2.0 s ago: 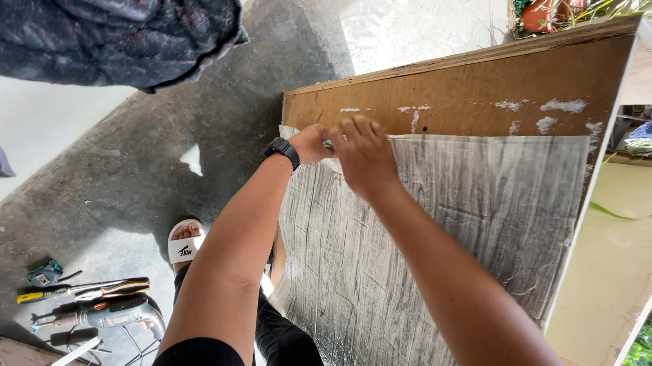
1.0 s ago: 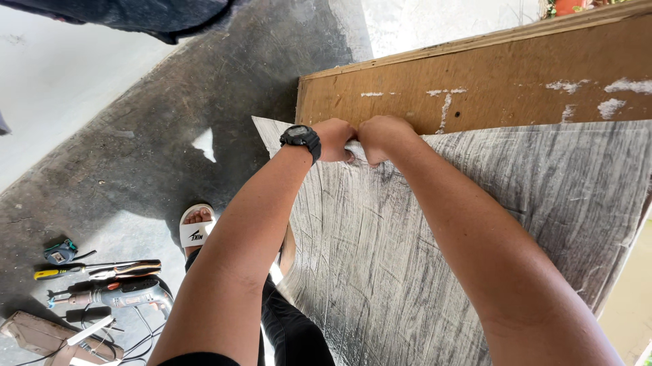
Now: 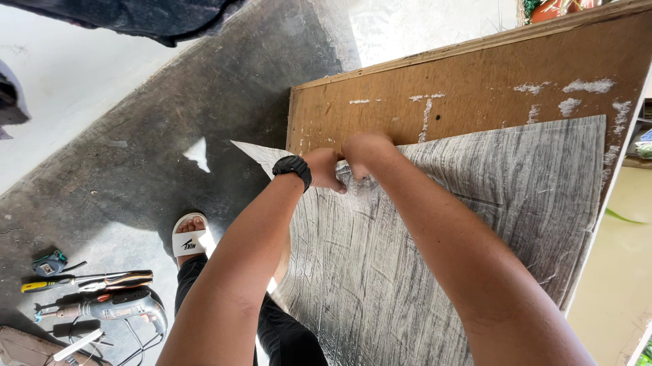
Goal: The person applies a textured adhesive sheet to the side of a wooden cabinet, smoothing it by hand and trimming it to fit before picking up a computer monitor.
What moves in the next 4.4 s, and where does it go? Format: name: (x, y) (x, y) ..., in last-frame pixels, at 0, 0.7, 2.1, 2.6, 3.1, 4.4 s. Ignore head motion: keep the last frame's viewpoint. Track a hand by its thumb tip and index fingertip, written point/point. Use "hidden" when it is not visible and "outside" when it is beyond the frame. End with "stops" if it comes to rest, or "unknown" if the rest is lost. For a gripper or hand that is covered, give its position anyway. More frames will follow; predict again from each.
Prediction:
grey wood-grain adhesive sheet: (413, 244) (407, 248) (402, 237) (402, 234) (408, 237) (419, 273)
left hand: (349, 195)/(349, 169) (351, 202)/(343, 179) (327, 145)/(327, 138) (340, 132)/(342, 126) (342, 134)/(341, 133) (425, 149)/(420, 116)
right hand: (360, 183)/(358, 170) (367, 191)/(361, 175) (343, 141)/(345, 136) (365, 130)/(369, 133) (366, 126)/(367, 135) (531, 149)/(534, 140)

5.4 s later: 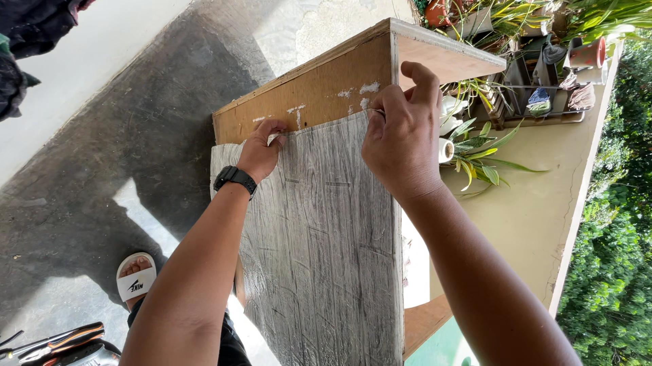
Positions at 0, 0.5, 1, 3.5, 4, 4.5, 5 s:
grey wood-grain adhesive sheet: (316, 239) (319, 236) (317, 227) (337, 239) (340, 224) (334, 215) (332, 217)
left hand: (284, 142)/(290, 131) (274, 142)/(274, 145) (280, 139)/(272, 130) (280, 290)/(267, 288) (262, 303)/(257, 306) (275, 303)/(268, 309) (276, 299)/(267, 303)
right hand: (388, 123)/(381, 117) (389, 129)/(382, 121) (387, 128)/(398, 71) unknown

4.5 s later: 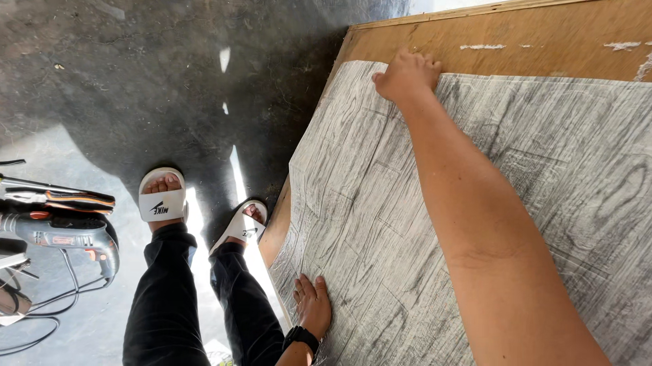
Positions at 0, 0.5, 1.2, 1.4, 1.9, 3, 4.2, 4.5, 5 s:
grey wood-grain adhesive sheet: (464, 224) (457, 224) (431, 208) (432, 209) (454, 220) (465, 237) (453, 207) (457, 207) (437, 200)
left hand: (319, 282)/(300, 282) (323, 278)/(304, 276) (300, 202)/(297, 204) (307, 201)/(305, 200) (317, 195)/(297, 197) (335, 260)/(324, 243) (288, 232)/(280, 230) (294, 221)/(284, 221) (293, 230)/(292, 228)
right hand: (371, 83)/(403, 64) (382, 77)/(388, 77) (383, 78)/(395, 78) (389, 82)/(397, 83) (337, 177)/(357, 145) (356, 235)/(359, 209) (311, 209)/(313, 202) (367, 123)/(370, 108) (388, 88)/(390, 79)

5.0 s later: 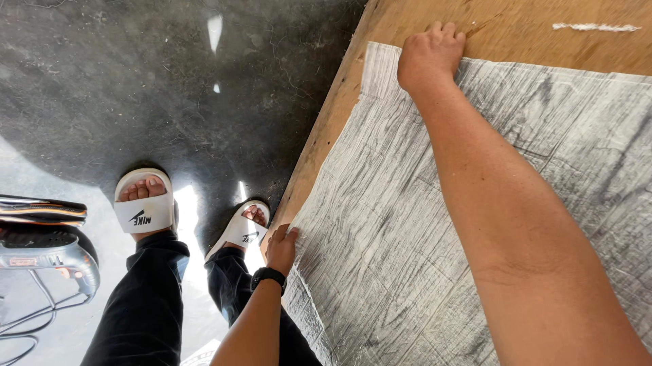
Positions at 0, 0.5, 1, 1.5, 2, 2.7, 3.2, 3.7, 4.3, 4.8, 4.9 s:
grey wood-grain adhesive sheet: (469, 213) (448, 210) (468, 208) (461, 222) (464, 243) (442, 290) (424, 288) (429, 303) (415, 276) (402, 298) (411, 302)
left hand: (294, 235)/(293, 230) (278, 252)/(273, 262) (296, 243)/(288, 248) (288, 250)/(280, 253) (290, 242)/(283, 244) (276, 279)/(265, 271) (280, 288)/(282, 303) (281, 288)/(277, 285) (279, 277)/(275, 292) (255, 298)/(257, 299) (256, 300)/(259, 298)
right hand: (419, 71)/(422, 58) (424, 70)/(419, 77) (340, 144)/(342, 142) (328, 228)/(338, 199) (318, 235)/(318, 207) (312, 294)/(315, 267) (300, 283)/(299, 261) (294, 359)/(297, 322) (284, 317)/(286, 290) (273, 305)/(267, 286) (286, 315)/(284, 296)

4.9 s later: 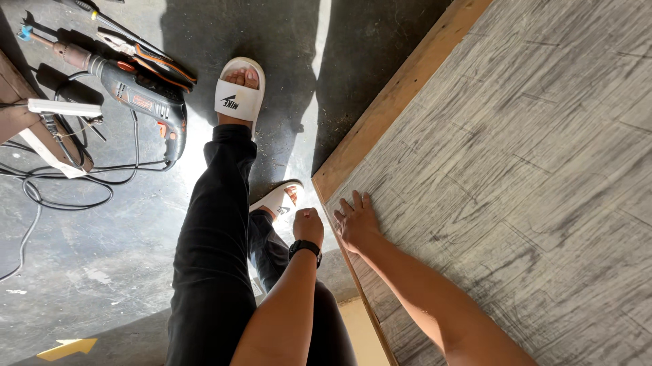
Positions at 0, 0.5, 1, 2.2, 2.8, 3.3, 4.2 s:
grey wood-grain adhesive sheet: (514, 183) (553, 231) (574, 187) stops
left hand: (313, 214)/(313, 217) (328, 241)/(328, 239) (424, 301)/(402, 280) (472, 281)/(416, 258) (579, 208)/(519, 178) (514, 96)/(459, 114) unknown
right hand: (341, 232)/(338, 219) (352, 297)/(353, 269) outside outside outside outside unknown

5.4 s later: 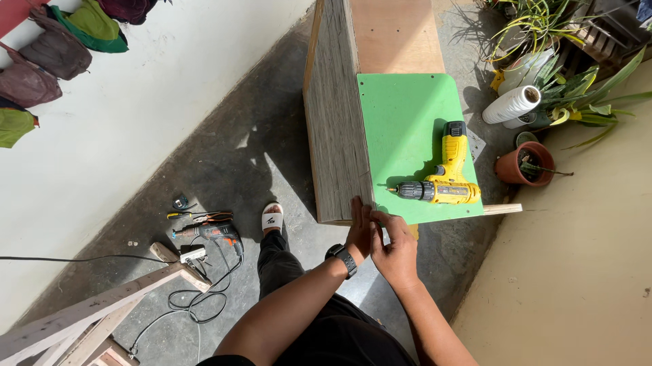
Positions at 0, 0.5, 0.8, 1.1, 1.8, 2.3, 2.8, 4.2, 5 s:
wooden cabinet with green panel: (387, 102) (387, 102) (387, 102) (387, 102) (387, 102) (387, 102) (387, 102) (360, 114) (311, 86)
yellow cordless drill: (446, 175) (446, 175) (446, 175) (446, 175) (446, 175) (446, 175) (446, 175) (412, 173) (245, 118)
left hand: (388, 224)/(381, 215) (344, 192)/(340, 193) (330, 191)/(331, 194) (324, 203)/(324, 209) (339, 150)/(334, 167) (369, 200)/(359, 183) (381, 207)/(385, 201) (412, 212)/(397, 178) (240, 124)/(217, 106)
right hand: (376, 230)/(374, 220) (335, 202)/(329, 194) (310, 204)/(309, 191) (309, 212)/(312, 204) (328, 217)/(322, 201) (367, 238)/(361, 230) (427, 211)/(422, 204) (427, 183)/(417, 183) (279, 156)/(272, 166)

